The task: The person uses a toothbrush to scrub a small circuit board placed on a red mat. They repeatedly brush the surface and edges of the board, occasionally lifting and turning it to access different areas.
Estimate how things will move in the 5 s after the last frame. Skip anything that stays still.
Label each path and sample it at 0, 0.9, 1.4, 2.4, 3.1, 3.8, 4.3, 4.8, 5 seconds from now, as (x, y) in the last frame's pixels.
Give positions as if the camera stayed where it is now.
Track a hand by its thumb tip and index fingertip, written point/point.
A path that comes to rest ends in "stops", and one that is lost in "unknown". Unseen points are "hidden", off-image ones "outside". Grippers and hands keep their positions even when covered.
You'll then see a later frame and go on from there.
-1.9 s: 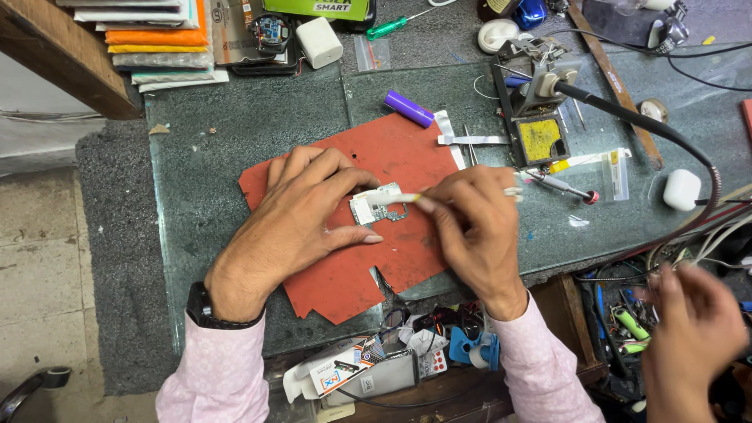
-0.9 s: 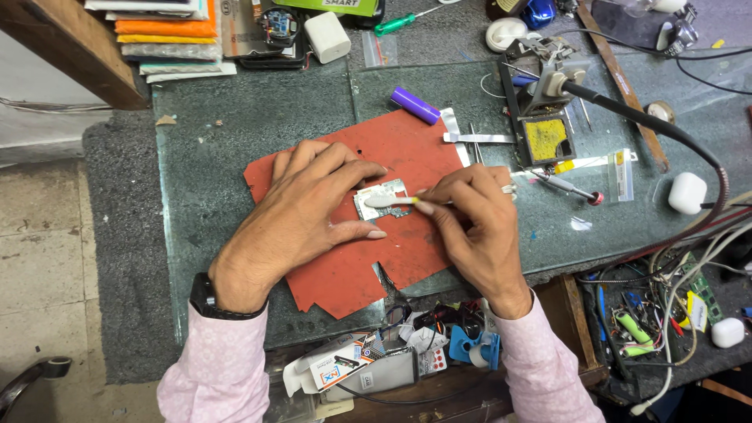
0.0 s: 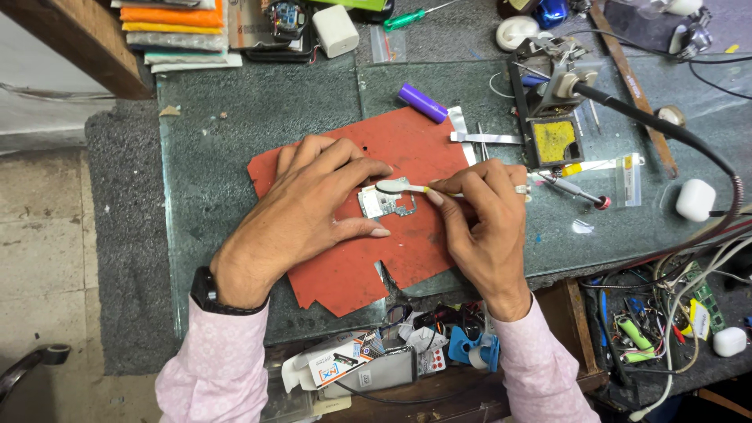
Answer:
white and yellow toothbrush: (430, 190) (425, 211) (422, 208) (429, 211) (424, 214) (431, 209) (432, 208) (424, 203) (425, 202)
left hand: (378, 243)/(385, 172) (384, 241)/(387, 174) (381, 244)/(384, 174) (380, 241)/(379, 187) (376, 241)/(364, 187) (377, 244)/(371, 189) stops
right hand: (434, 195)/(437, 194) (432, 207)/(439, 206) (434, 205)/(437, 202) (435, 207)/(442, 210) (434, 211)/(437, 211) (436, 209)/(442, 210) (436, 208)/(442, 211) (430, 201)/(433, 204) (436, 206)/(432, 199)

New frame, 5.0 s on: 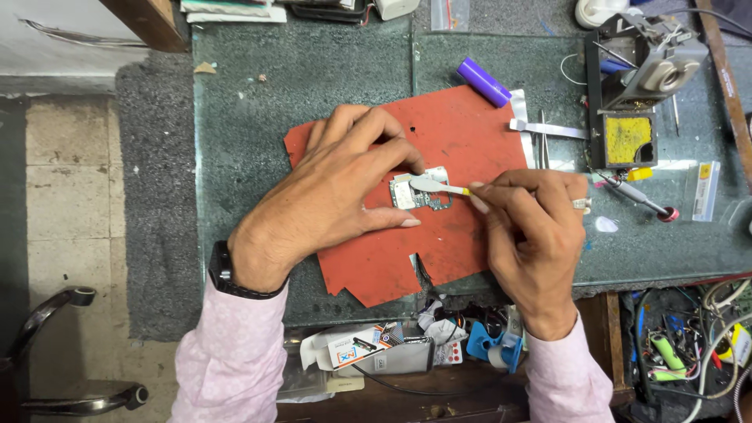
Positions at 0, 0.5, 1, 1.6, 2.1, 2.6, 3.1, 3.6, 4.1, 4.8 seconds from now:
white and yellow toothbrush: (469, 192) (458, 217) (453, 225) (430, 194) (425, 200) (427, 197) (429, 201) (432, 213) (438, 219) (438, 196)
left hand: (414, 230)/(412, 172) (411, 232)/(402, 170) (413, 226)/(405, 164) (410, 225)/(405, 156) (413, 228)/(406, 166) (411, 231)/(411, 148) (414, 227)/(417, 162) stops
right hand: (481, 197)/(478, 189) (489, 273)/(463, 220) (451, 252)/(453, 206) (451, 245)/(431, 193) (433, 249)/(427, 206) (434, 251)/(430, 202) (438, 254)/(432, 207) (447, 266)/(439, 216) (450, 269)/(442, 223) (453, 248)/(446, 203)

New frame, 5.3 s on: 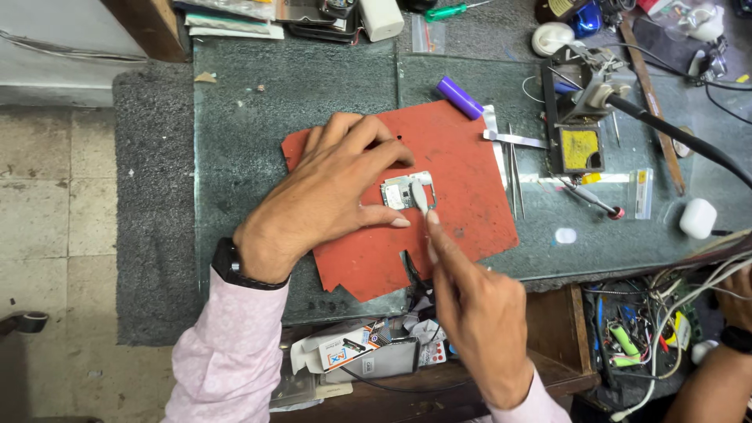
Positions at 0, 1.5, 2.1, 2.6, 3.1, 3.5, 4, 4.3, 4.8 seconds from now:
white and yellow toothbrush: (427, 213) (456, 207) (437, 198) (474, 201) (465, 171) stops
left hand: (403, 229)/(405, 163) (408, 230)/(401, 172) (406, 228)/(397, 173) (405, 228)/(398, 175) (410, 212)/(408, 186) (419, 197)/(413, 180) (418, 200)/(412, 187) stops
right hand: (434, 255)/(428, 209) (456, 232)/(456, 189) (443, 239)/(437, 203) (473, 226)/(468, 188) (435, 206)/(434, 176) (437, 208)/(432, 184) (440, 209)/(437, 187) stops

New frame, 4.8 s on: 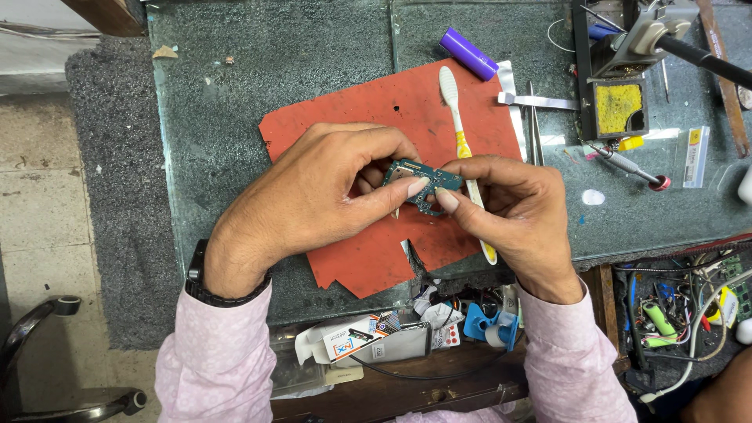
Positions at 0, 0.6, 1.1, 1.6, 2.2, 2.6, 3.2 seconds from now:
white and yellow toothbrush: (465, 160) (465, 160) (465, 160) (465, 160) (553, 140) (585, 158) (503, 227)
small circuit board: (422, 183) (421, 185) (421, 185) (421, 186) (405, 184) (411, 187) (411, 188)
left hand: (416, 191)/(410, 172) (413, 192)/(411, 173) (411, 191)/(409, 174) (417, 191)/(410, 177) (413, 185)/(402, 159) (406, 214)/(413, 158) (403, 230)/(399, 158)
right hand: (445, 198)/(440, 171) (445, 199)/(440, 173) (442, 200)/(439, 175) (443, 202)/(438, 177) (515, 175)/(498, 173) (523, 182)/(526, 125) (482, 230)/(477, 189)

